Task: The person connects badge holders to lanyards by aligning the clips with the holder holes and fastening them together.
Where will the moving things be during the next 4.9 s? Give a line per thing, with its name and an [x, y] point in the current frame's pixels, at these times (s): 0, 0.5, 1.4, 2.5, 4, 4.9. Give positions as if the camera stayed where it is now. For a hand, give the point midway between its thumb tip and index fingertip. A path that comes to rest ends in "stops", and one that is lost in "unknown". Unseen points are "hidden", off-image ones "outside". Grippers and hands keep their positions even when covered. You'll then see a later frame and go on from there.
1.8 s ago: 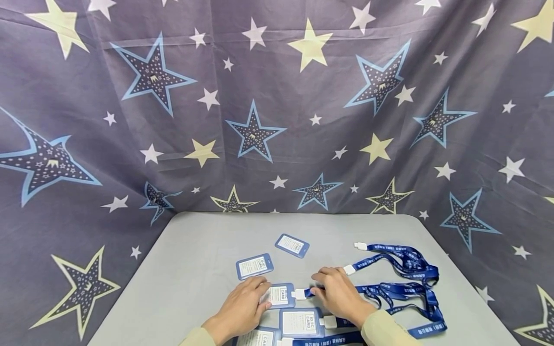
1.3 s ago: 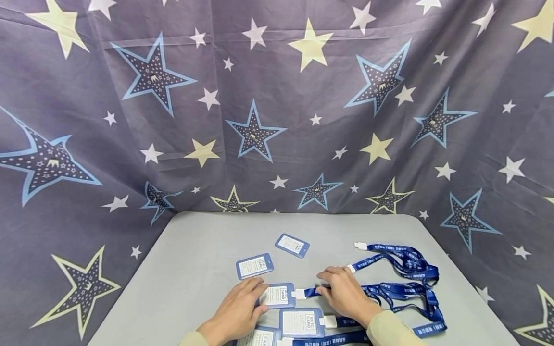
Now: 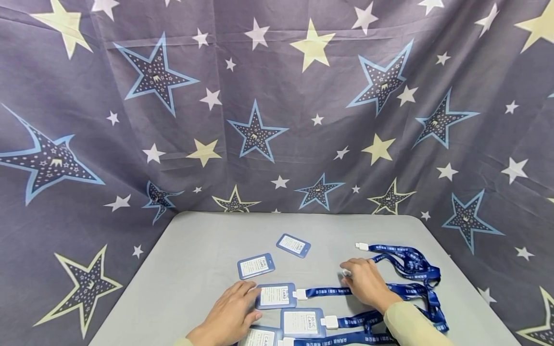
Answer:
blue lanyard with white clip: [379, 258] [381, 257] [383, 257] [386, 261] [389, 267] [387, 269]
left hand: [254, 298] [251, 298] [248, 301] [251, 297] [251, 269] [250, 266]

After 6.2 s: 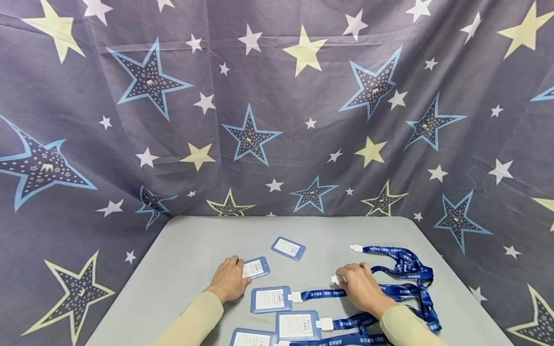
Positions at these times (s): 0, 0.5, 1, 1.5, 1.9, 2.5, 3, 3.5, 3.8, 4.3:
blue badge holder with white card: [252, 268] [254, 270] [258, 271] [261, 272] [264, 272] [267, 273] [269, 274] [272, 274] stops
left hand: [240, 268] [243, 270] [247, 270] [250, 270] [252, 271] [256, 271] [259, 271] [262, 271] stops
right hand: [332, 279] [332, 280] [331, 280] [329, 280] [328, 281] [325, 279] [324, 280] stops

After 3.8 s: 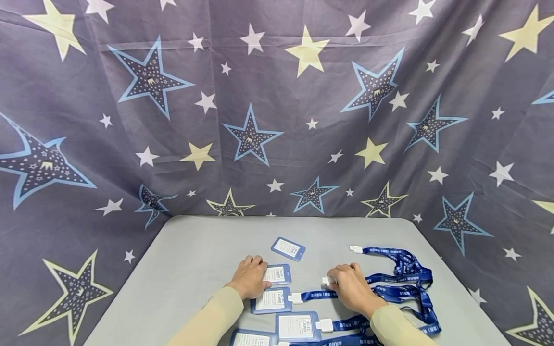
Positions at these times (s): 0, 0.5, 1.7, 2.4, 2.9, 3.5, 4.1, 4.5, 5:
blue badge holder with white card: [273, 275] [275, 276] [282, 277] [283, 277] [286, 278] stops
left hand: [262, 272] [265, 273] [272, 273] [273, 275] [276, 274] stops
right hand: [322, 280] [320, 280] [317, 281] [314, 280] [313, 281] [311, 281] stops

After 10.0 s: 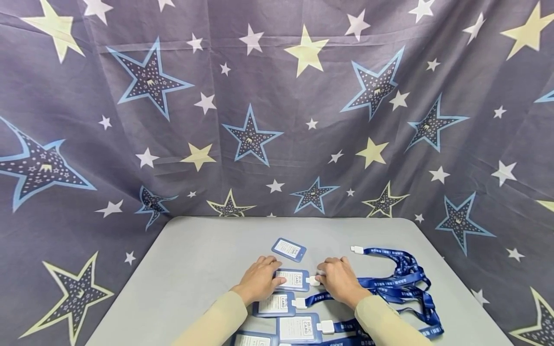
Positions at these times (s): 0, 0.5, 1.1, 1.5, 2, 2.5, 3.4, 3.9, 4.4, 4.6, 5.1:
left hand: [276, 269] [271, 271] [267, 276] [264, 278] [263, 282] [259, 285] [256, 286] [254, 285] unknown
right hand: [311, 277] [314, 269] [318, 266] [321, 265] [329, 260] [336, 256] [350, 252] [350, 249] [353, 257] stops

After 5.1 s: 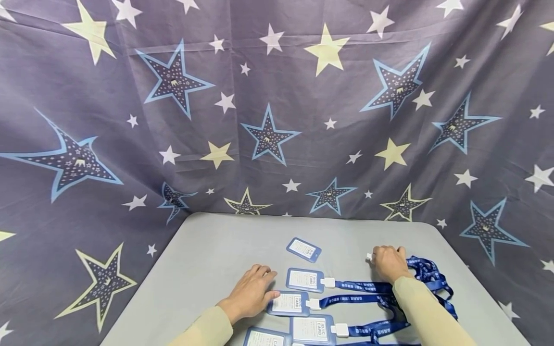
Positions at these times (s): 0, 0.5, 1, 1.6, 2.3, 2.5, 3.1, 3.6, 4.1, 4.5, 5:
left hand: [271, 281] [275, 276] [281, 269] [285, 262] [289, 253] [290, 252] [297, 247] stops
right hand: [366, 260] [362, 260] [357, 264] [353, 268] stops

